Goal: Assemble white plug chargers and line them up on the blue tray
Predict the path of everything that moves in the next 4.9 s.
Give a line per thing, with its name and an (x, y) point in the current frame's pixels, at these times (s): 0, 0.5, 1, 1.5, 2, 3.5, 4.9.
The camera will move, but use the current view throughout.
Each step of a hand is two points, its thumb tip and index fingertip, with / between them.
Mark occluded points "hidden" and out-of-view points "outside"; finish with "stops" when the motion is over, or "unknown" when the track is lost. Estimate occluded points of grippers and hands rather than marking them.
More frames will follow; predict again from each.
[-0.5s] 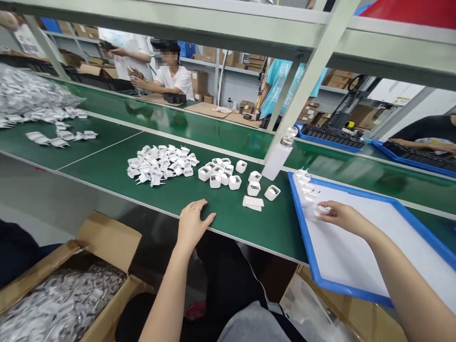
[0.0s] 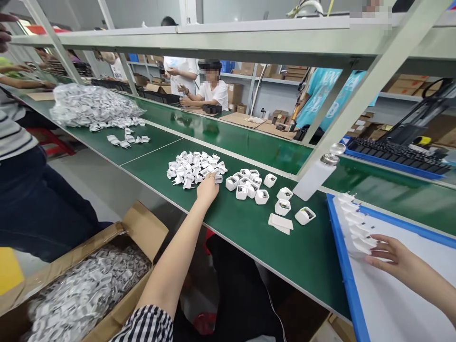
white two-pin plug cap: hidden (224, 177) (221, 182) (226, 234) (209, 268) (215, 248) (215, 285)
small folded white cloth: (281, 223) (281, 223) (281, 223) (281, 223) (281, 223) (281, 223) (242, 272)
left hand: (216, 185)/(215, 176) (226, 182)/(224, 176) (228, 187)/(225, 176) (216, 238)/(230, 224) (199, 303)/(206, 249) (222, 254)/(215, 236) (221, 301)/(208, 268)
right hand: (365, 243)/(371, 238) (356, 252)/(353, 244) (311, 257)/(303, 254) (240, 243)/(234, 231) (217, 259)/(213, 262) (287, 219)/(283, 216) (256, 265)/(237, 276)

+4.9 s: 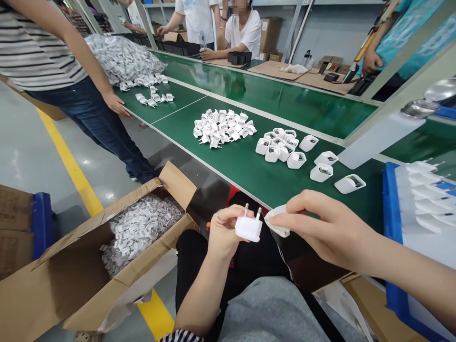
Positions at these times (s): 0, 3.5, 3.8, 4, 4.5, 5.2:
white two-pin plug cap: (249, 227) hidden (183, 240) (186, 240) (198, 240) (200, 238)
small folded white cloth: (277, 220) hidden hidden (213, 253) (218, 217) (216, 217)

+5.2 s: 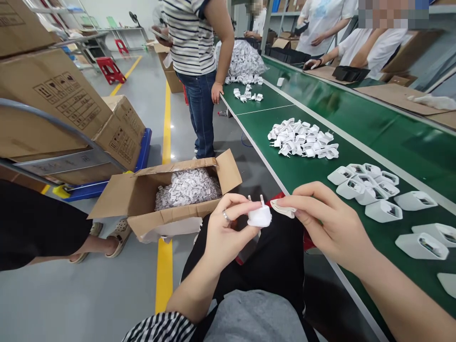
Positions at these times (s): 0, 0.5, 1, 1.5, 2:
small folded white cloth: (283, 208) (286, 211) (286, 210) (272, 223) (277, 213)
left hand: (259, 221)/(263, 205) (260, 225)/(256, 201) (260, 222)/(245, 192) (264, 229)/(252, 197) (263, 227)/(249, 195)
right hand: (299, 205)/(277, 206) (297, 208)/(279, 206) (297, 206)/(278, 202) (281, 221)/(263, 224) (287, 209)/(270, 213)

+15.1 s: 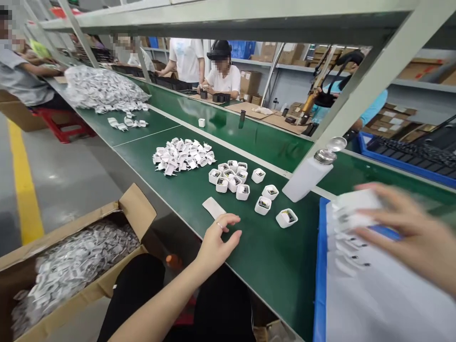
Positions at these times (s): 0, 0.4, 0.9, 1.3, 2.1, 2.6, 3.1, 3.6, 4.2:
white two-pin plug cap: (351, 221) (240, 241) (270, 218) (266, 227) (272, 225) (257, 225) (252, 227) stops
white charger housing: (358, 201) (247, 224) (254, 225) (253, 230) stops
left hand: (237, 230)/(240, 220) (208, 238)/(212, 231) (254, 236)/(253, 216) (251, 243)/(253, 214) (249, 237)/(252, 222) (250, 238)/(252, 217) (250, 238)/(251, 215) (250, 237)/(253, 219) (249, 238)/(253, 218)
right hand: (347, 218)/(343, 217) (241, 242)/(239, 241) (267, 219)/(269, 226) (264, 230)/(266, 224) (270, 222)/(270, 217) (256, 228)/(258, 224) (252, 230)/(248, 225) (253, 229)/(252, 227) (255, 227)/(254, 229)

